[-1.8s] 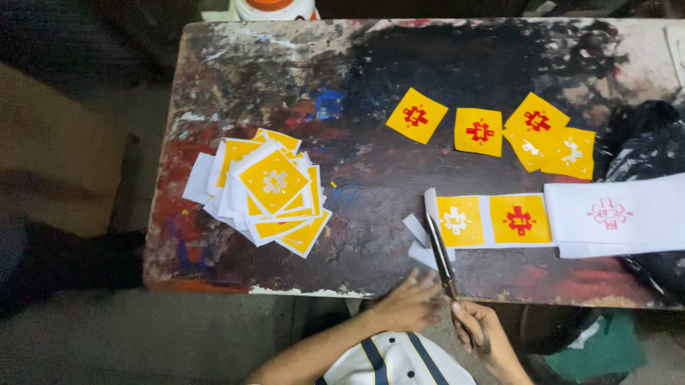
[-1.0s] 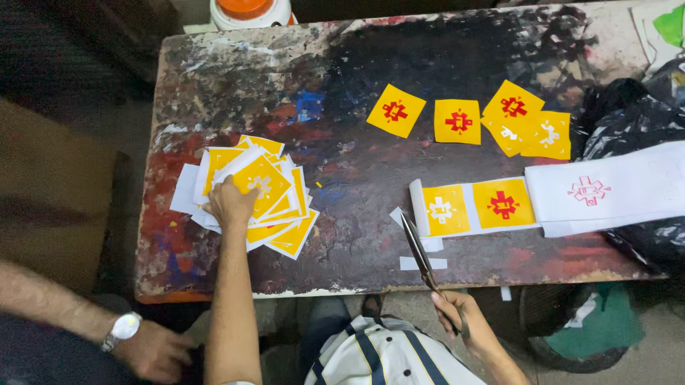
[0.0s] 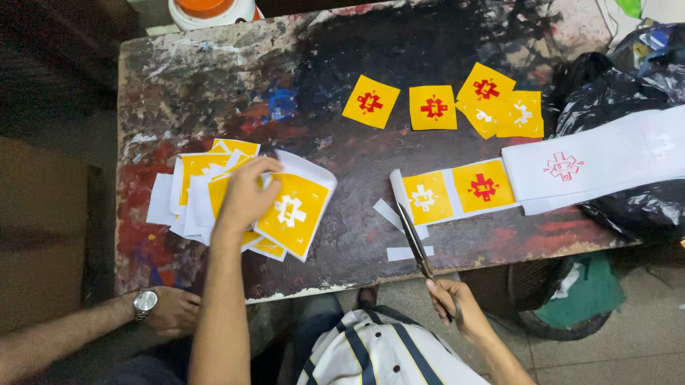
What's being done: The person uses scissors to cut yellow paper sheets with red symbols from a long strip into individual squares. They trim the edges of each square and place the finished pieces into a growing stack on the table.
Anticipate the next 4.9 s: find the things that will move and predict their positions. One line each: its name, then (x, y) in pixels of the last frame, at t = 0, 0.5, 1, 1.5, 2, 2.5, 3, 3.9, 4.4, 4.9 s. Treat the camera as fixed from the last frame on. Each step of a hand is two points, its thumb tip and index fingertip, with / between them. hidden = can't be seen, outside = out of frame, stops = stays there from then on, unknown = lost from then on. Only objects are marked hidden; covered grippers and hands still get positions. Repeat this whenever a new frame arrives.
large metal scissors: (424, 265) (412, 268) (404, 275) (405, 275) (409, 284) (404, 294) (408, 299) (382, 275) (380, 271) (376, 256)
yellow square with white symbol: (290, 211) (350, 231) (349, 233) (345, 232) (343, 229) stops
left hand: (272, 183)/(274, 173) (350, 212)/(354, 211) (362, 217)/(355, 215) (369, 233)/(358, 231) (361, 236)/(356, 239) (360, 235)/(357, 237) (364, 234)/(360, 235) (359, 232)/(359, 237) stops
right hand: (430, 282)/(438, 303) (419, 285)/(429, 305) (410, 289)/(421, 311) (405, 287)/(416, 309) (414, 301)/(427, 321) (409, 315)/(423, 333) (411, 326)/(425, 342) (376, 288)/(391, 308) (377, 289)/(395, 311) (370, 265)/(383, 286)

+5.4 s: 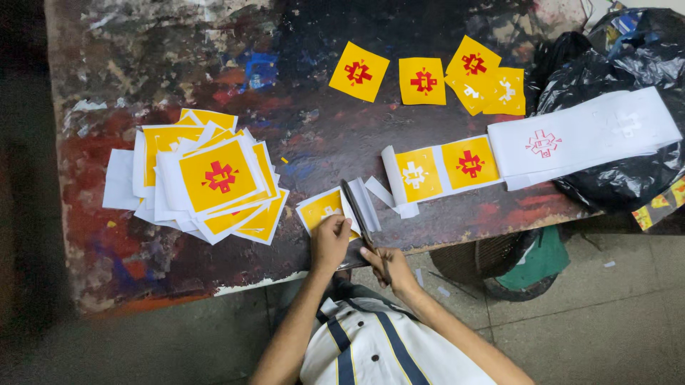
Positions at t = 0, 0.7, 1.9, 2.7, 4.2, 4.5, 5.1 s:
large metal scissors: (365, 234) (403, 249) (394, 252) (380, 255) (374, 232) (372, 230) (404, 228)
yellow square with white symbol: (329, 215) (346, 200) (341, 203) (336, 202) (335, 202) (334, 201) (342, 186)
left hand: (350, 219)/(347, 222) (370, 221)/(353, 208) (358, 204)/(354, 203) stops
right hand: (365, 249)/(377, 267) (407, 263)/(413, 285) (395, 265)/(404, 285) (380, 268)/(390, 289) (367, 240)/(382, 263) (366, 238)/(378, 261) (402, 241)/(408, 264)

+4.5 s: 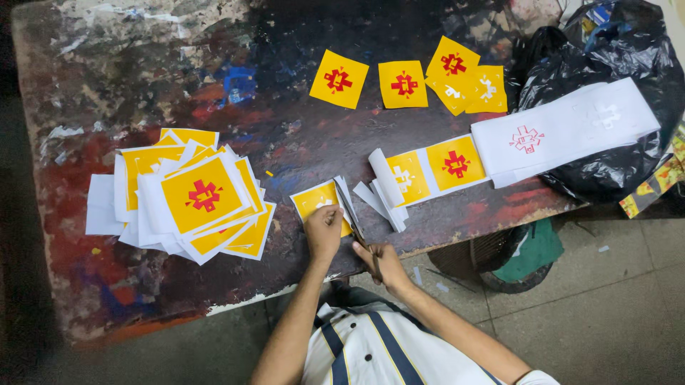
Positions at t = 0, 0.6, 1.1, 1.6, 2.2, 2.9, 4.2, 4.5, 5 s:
large metal scissors: (362, 236) (394, 231) (388, 255) (375, 256) (371, 256) (368, 257) (361, 260) (357, 259) (354, 255)
yellow square with white symbol: (322, 210) (329, 195) (319, 211) (316, 214) (312, 216) (311, 216) (307, 217) stops
left hand: (340, 210)/(338, 207) (343, 213)/(339, 206) (361, 224)/(338, 204) (341, 223)/(335, 224) (341, 220)/(324, 198) (333, 210)/(323, 199) (326, 218)/(323, 219) stops
right hand: (356, 245)/(369, 266) (392, 245)/(399, 268) (393, 269)/(402, 292) (377, 268)/(392, 287) (374, 268)/(387, 288) (374, 272)/(387, 292) (359, 273)/(375, 293) (351, 268)/(363, 288) (353, 268)/(370, 289)

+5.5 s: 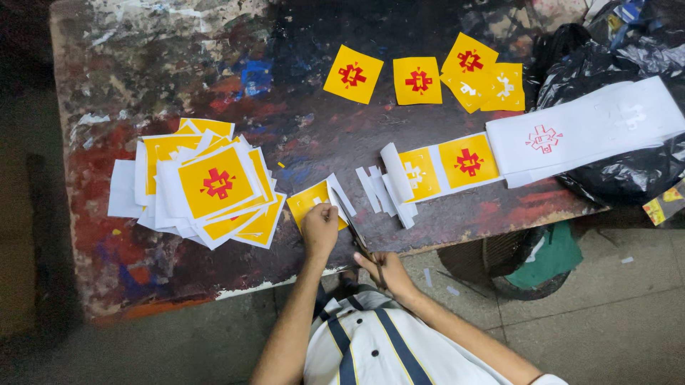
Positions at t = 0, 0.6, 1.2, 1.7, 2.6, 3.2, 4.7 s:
large metal scissors: (360, 242) (353, 227) (402, 239) (396, 238) (368, 247) (374, 245) (375, 252)
left hand: (334, 207)/(332, 208) (334, 207)/(332, 208) (343, 225)/(335, 211) (350, 206)/(329, 190) (335, 208)/(326, 205) (338, 200)/(320, 201) (320, 208)/(315, 204)
right hand: (358, 255)/(374, 275) (352, 237)/(365, 258) (405, 254)/(413, 276) (398, 253)/(407, 273) (369, 259)/(376, 279) (382, 257)/(391, 280) (378, 269)/(390, 287)

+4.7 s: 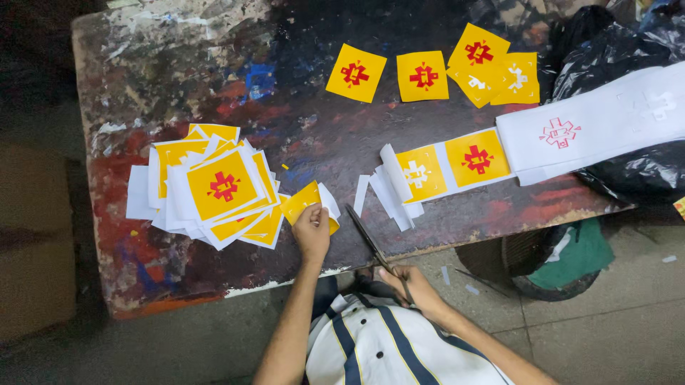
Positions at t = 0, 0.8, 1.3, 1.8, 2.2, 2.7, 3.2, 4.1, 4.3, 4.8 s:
large metal scissors: (379, 255) (360, 248) (358, 245) (351, 238) (349, 232) (414, 235) (427, 243) (402, 249) stops
yellow square with white symbol: (311, 209) (307, 209) (307, 209) (307, 210) (307, 209) (313, 144) (345, 60) (343, 79) stops
yellow square with red symbol: (224, 186) (224, 186) (224, 186) (224, 186) (224, 186) (224, 186) (224, 186) (223, 185) (211, 172) (287, 179)
left hand: (325, 209)/(321, 206) (328, 208)/(324, 203) (328, 207)/(323, 201) (328, 210)/(324, 202) (329, 209)/(324, 201) (318, 161)/(318, 151) (351, 89)/(353, 81) (252, 194)/(234, 178) (223, 186)/(220, 174) (297, 196)/(283, 193)
right hand: (381, 271)/(394, 290) (355, 258)/(374, 279) (355, 259)/(375, 278) (348, 251)/(366, 270) (346, 243)/(363, 261) (417, 253)/(424, 274) (432, 264)/(438, 285) (408, 265)/(418, 284) stops

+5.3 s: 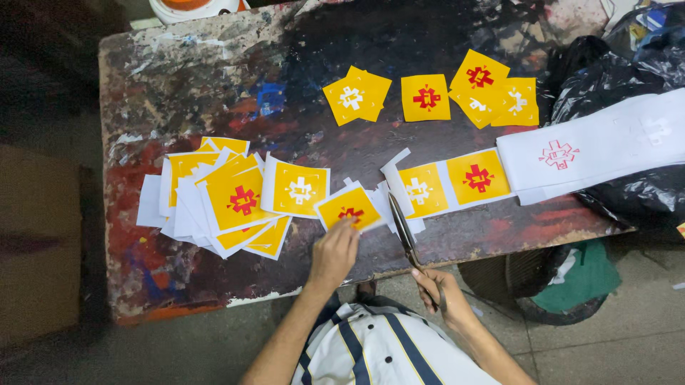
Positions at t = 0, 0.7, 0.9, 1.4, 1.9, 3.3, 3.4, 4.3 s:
large metal scissors: (411, 253) (398, 263) (399, 262) (410, 265) (411, 268) (360, 258) (382, 251) (372, 263)
yellow square with red symbol: (350, 215) (349, 225) (349, 225) (350, 225) (347, 219) (322, 233) (326, 233) (324, 227)
yellow square with white symbol: (300, 190) (296, 182) (285, 163) (276, 135) stops
left hand: (356, 234)/(352, 229) (279, 167)/(258, 136) (255, 142)/(253, 128) (357, 216)/(349, 208) (380, 227)/(360, 211) (315, 245)/(317, 243) (324, 245)/(323, 243) (337, 231)/(324, 225)
right hand: (415, 271)/(424, 290) (404, 281)/(416, 299) (405, 281)/(417, 300) (415, 281)/(425, 301) (418, 286)/(429, 307) (366, 269)/(374, 289) (384, 266)/(386, 289) (377, 275)/(390, 298)

